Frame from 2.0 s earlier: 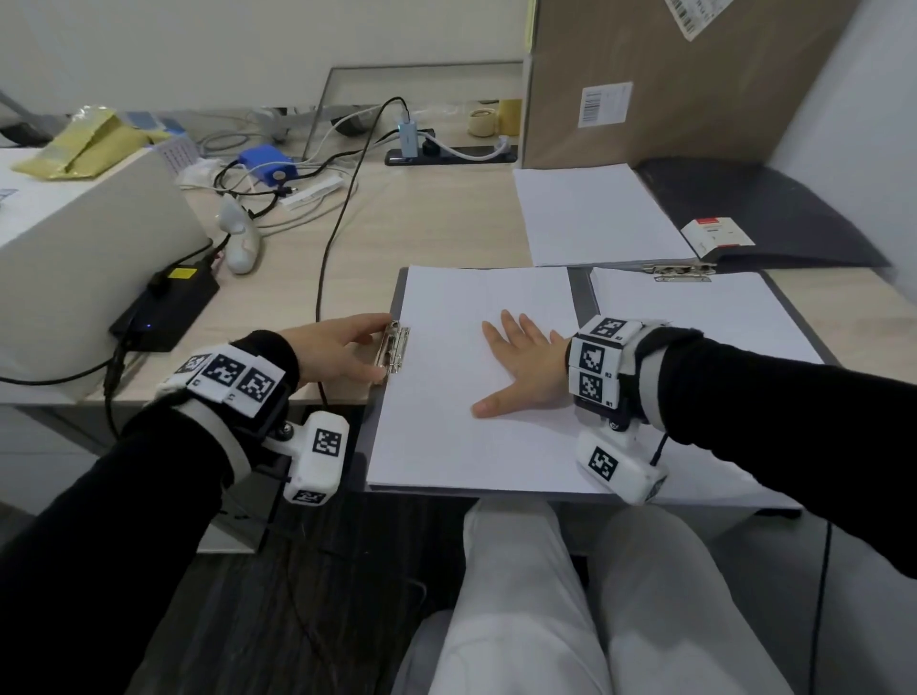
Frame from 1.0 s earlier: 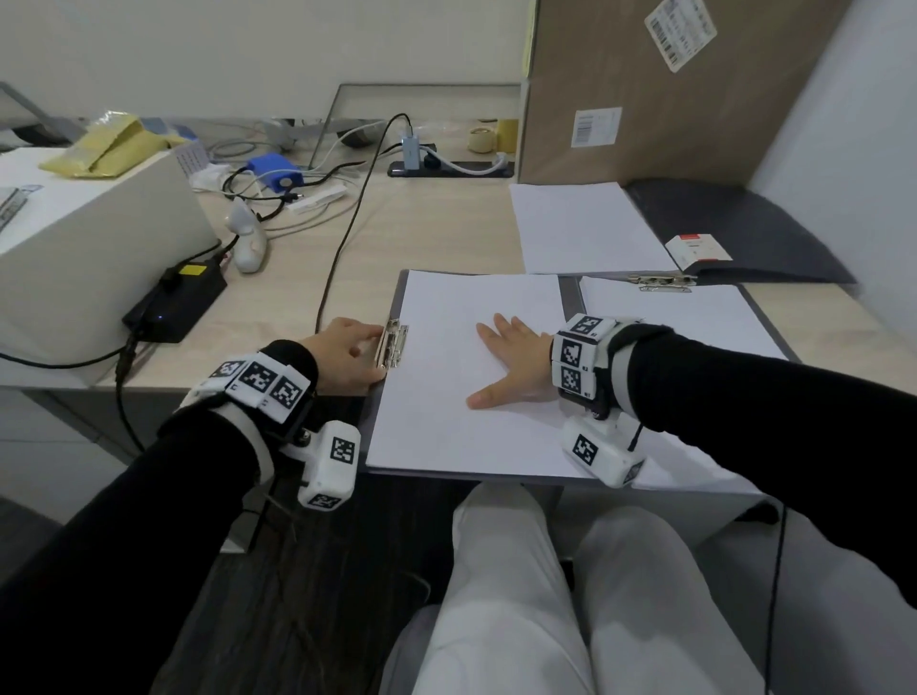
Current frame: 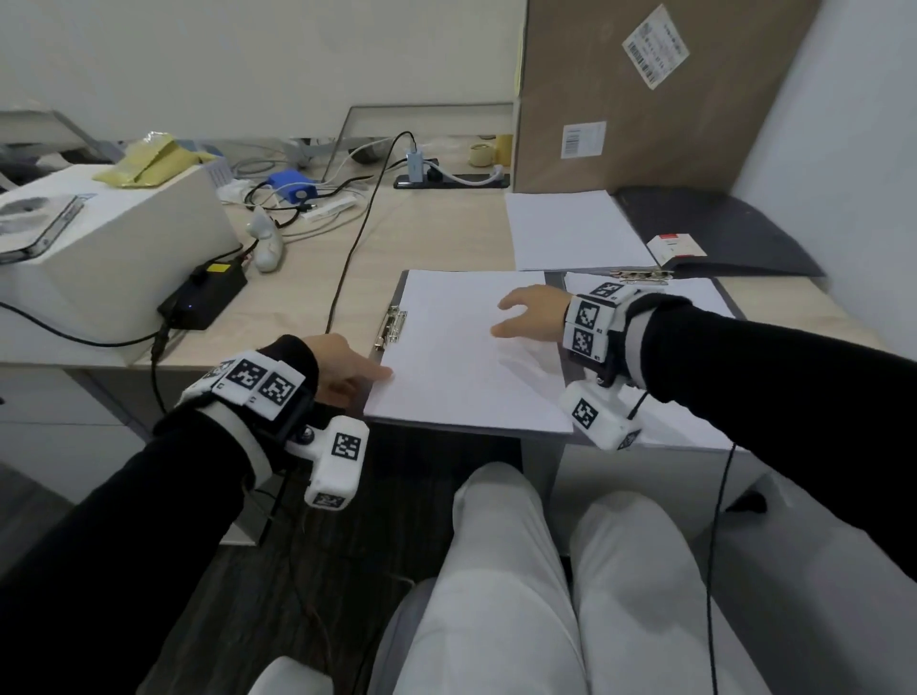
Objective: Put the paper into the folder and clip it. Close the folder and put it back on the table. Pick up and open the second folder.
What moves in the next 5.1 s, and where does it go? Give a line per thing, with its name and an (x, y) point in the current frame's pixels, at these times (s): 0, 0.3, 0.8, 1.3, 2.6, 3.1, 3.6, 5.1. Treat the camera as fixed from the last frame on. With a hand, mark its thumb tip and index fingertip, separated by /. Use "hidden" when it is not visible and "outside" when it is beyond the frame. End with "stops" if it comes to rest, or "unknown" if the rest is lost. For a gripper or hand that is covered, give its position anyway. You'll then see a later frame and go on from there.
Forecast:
gray clip folder: (556, 353) (568, 347) (635, 333) (680, 333) (559, 248) (447, 223) (431, 225) (426, 227)
left hand: (393, 376)/(371, 385) (405, 301)/(414, 296) (684, 305)/(633, 180) (795, 418)/(774, 364) (499, 290)/(504, 291) (392, 244)/(394, 247) (374, 242)/(355, 252) (696, 235)/(659, 235)
right hand: (491, 329)/(502, 304) (600, 344)/(604, 330) (793, 425)/(816, 393) (865, 370)/(810, 397) (652, 295)/(641, 270) (504, 233)/(508, 228) (487, 236)/(496, 243) (766, 267)/(786, 257)

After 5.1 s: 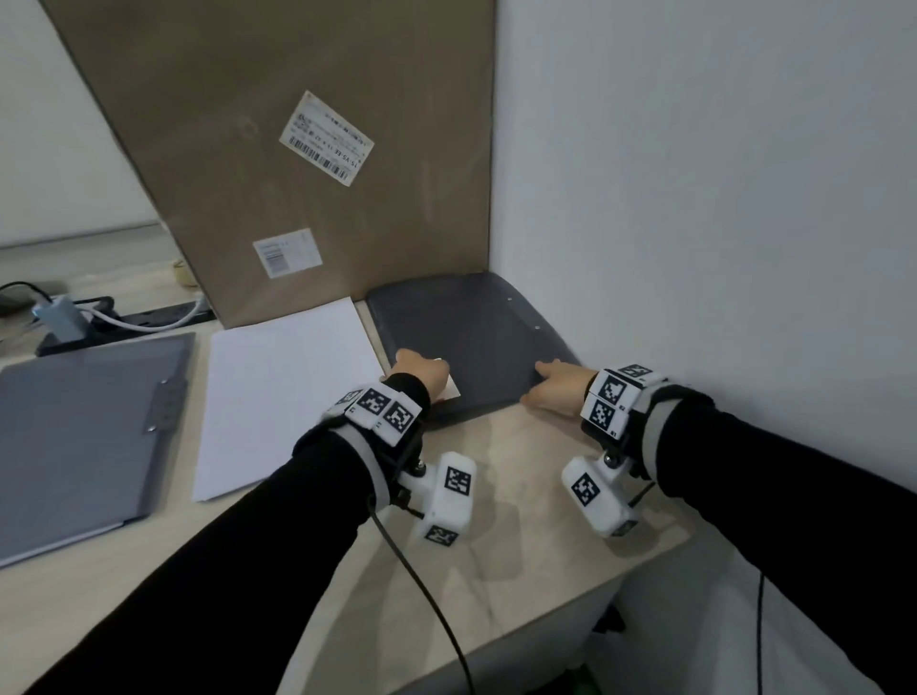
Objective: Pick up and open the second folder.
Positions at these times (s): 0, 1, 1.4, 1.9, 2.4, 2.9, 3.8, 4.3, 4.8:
gray clip folder: (470, 341) (451, 340) (480, 509) (532, 627) outside outside outside outside outside
left hand: (442, 364)/(407, 363) (355, 423)/(362, 379) (369, 682)/(380, 598) outside unknown
right hand: (525, 391)/(546, 362) (543, 405)/(555, 391) (599, 605)/(600, 560) (715, 672)/(677, 678) unknown

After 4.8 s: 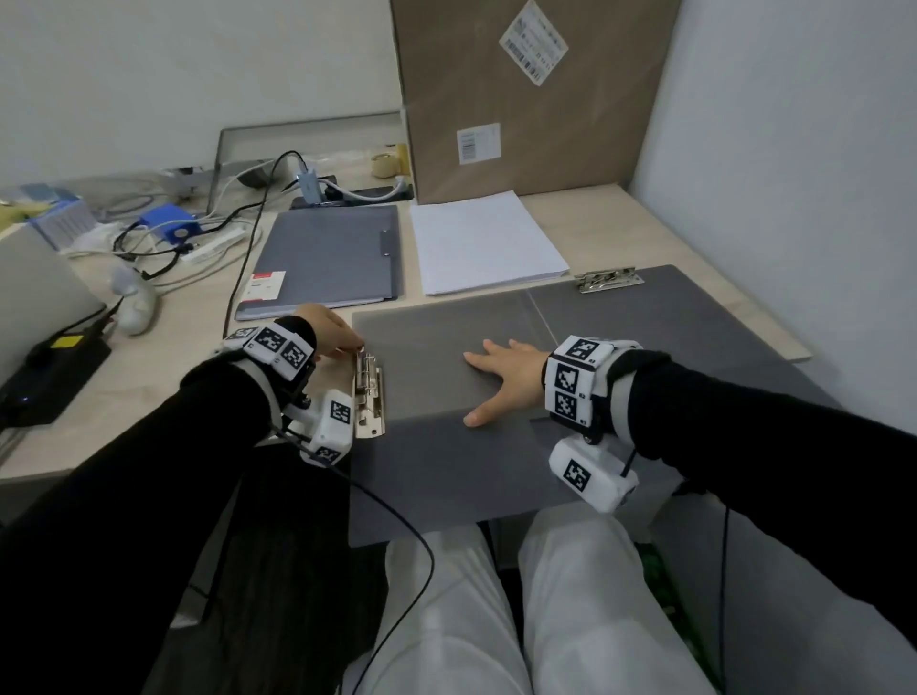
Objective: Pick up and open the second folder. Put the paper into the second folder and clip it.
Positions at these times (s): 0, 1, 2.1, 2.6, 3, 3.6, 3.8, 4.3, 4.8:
left hand: (365, 345)/(357, 351) (580, 339)/(566, 300) (579, 347)/(568, 305) (579, 344)/(569, 303) (580, 345)/(570, 302) (580, 343)/(570, 302) (580, 343)/(572, 303) (587, 345)/(573, 307) (588, 347)/(579, 299)
right hand: (462, 420)/(467, 351) (618, 337)/(616, 295) (580, 312)/(580, 286) (585, 319)/(580, 285) (588, 312)/(580, 276) (587, 309)/(581, 285) (592, 311)/(583, 287) (594, 290)/(585, 288) (587, 297)/(595, 291)

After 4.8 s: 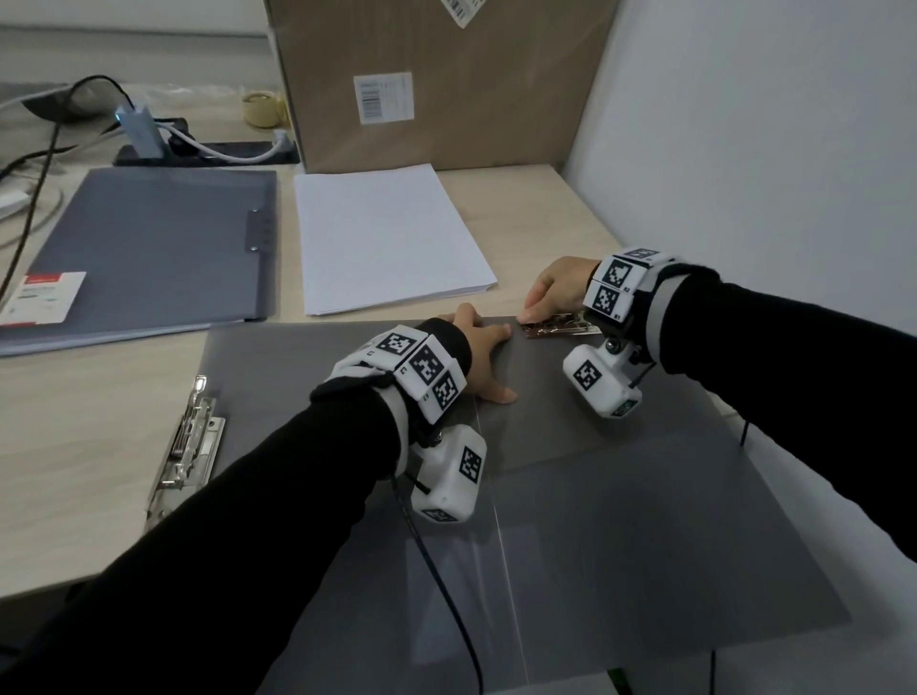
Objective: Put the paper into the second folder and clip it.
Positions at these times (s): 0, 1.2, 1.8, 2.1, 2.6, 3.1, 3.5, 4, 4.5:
left hand: (517, 399)/(507, 327) (517, 304)/(495, 314) (531, 317)/(519, 334) (533, 317)/(509, 337) (587, 270)/(583, 271) (528, 376)/(532, 345) (515, 411)/(532, 345) stops
right hand: (516, 323)/(526, 316) (560, 355)/(563, 293) (562, 415)/(606, 324) (563, 415)/(606, 323) (574, 309)/(588, 275) (618, 286)/(612, 288) (634, 282)/(624, 281) (641, 275)/(636, 281) (680, 319)/(653, 298)

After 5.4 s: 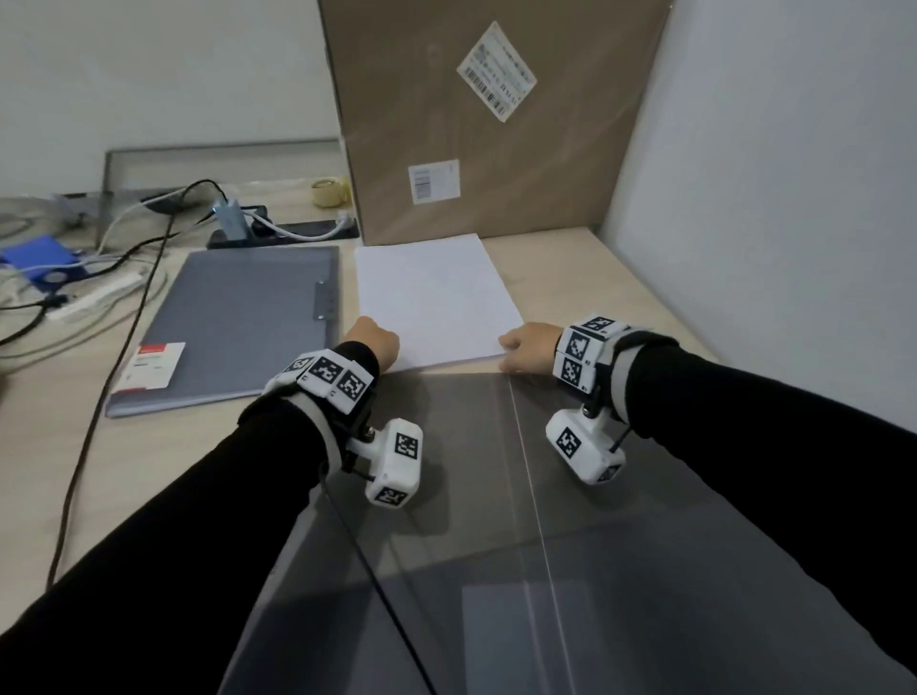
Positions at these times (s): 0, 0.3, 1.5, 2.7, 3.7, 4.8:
white paper sheets: (433, 299) (433, 301) (437, 294) (687, 331) (675, 563) (679, 552)
left hand: (382, 340)/(372, 334) (382, 324)/(375, 330) (389, 314)/(397, 319) (572, 327)/(566, 312) (529, 490)/(542, 491) (528, 472)/(535, 469)
right hand: (510, 364)/(517, 347) (511, 363)/(516, 353) (511, 354)/(517, 348) (730, 369)/(715, 341) (746, 511)/(775, 515) (749, 492)/(762, 495)

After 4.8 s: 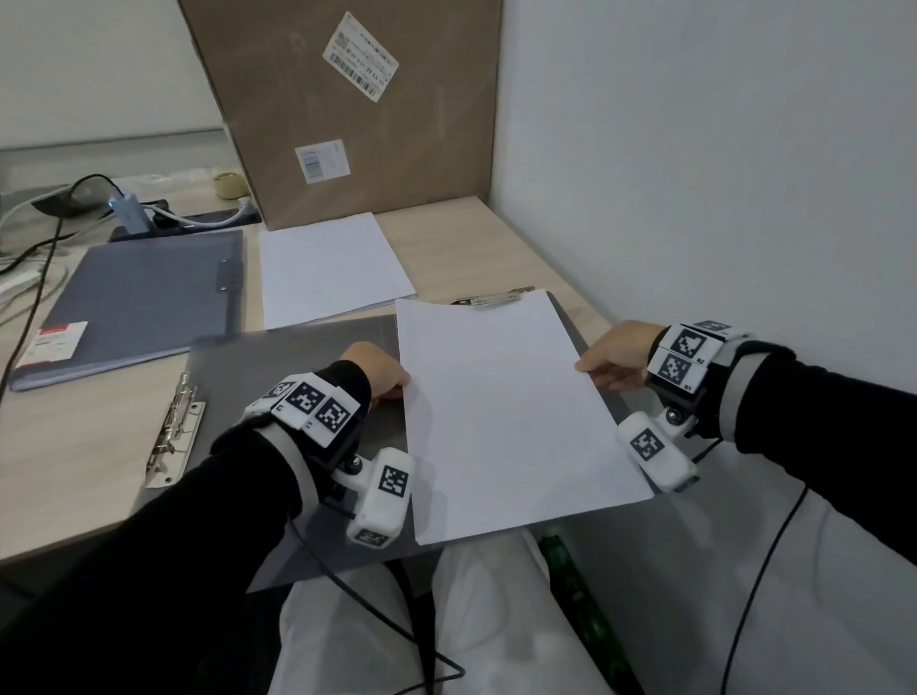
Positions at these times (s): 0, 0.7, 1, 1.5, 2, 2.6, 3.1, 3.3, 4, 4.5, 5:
white paper sheets: (504, 408) (493, 388) (517, 405) (496, 362) (496, 356) (492, 356) (495, 366) (503, 380) (496, 380) (500, 395) (500, 395)
left hand: (404, 382)/(403, 374) (400, 375)/(404, 380) (438, 377)/(422, 363) (603, 471)/(600, 404) (600, 458)/(588, 395) (600, 453)/(584, 390) (591, 423)/(560, 369) (469, 375)/(439, 350) (444, 385)/(413, 369) (455, 289)/(457, 282) (489, 270)/(497, 261)
right hand: (578, 372)/(584, 371) (561, 342)/(572, 343) (609, 363)/(622, 364) (634, 418)/(635, 432) (638, 411)/(634, 419) (630, 413)/(624, 413) (657, 391)/(643, 383) (638, 389)/(632, 397) (616, 380)/(616, 385) (472, 329)/(500, 293) (461, 350)/(482, 308)

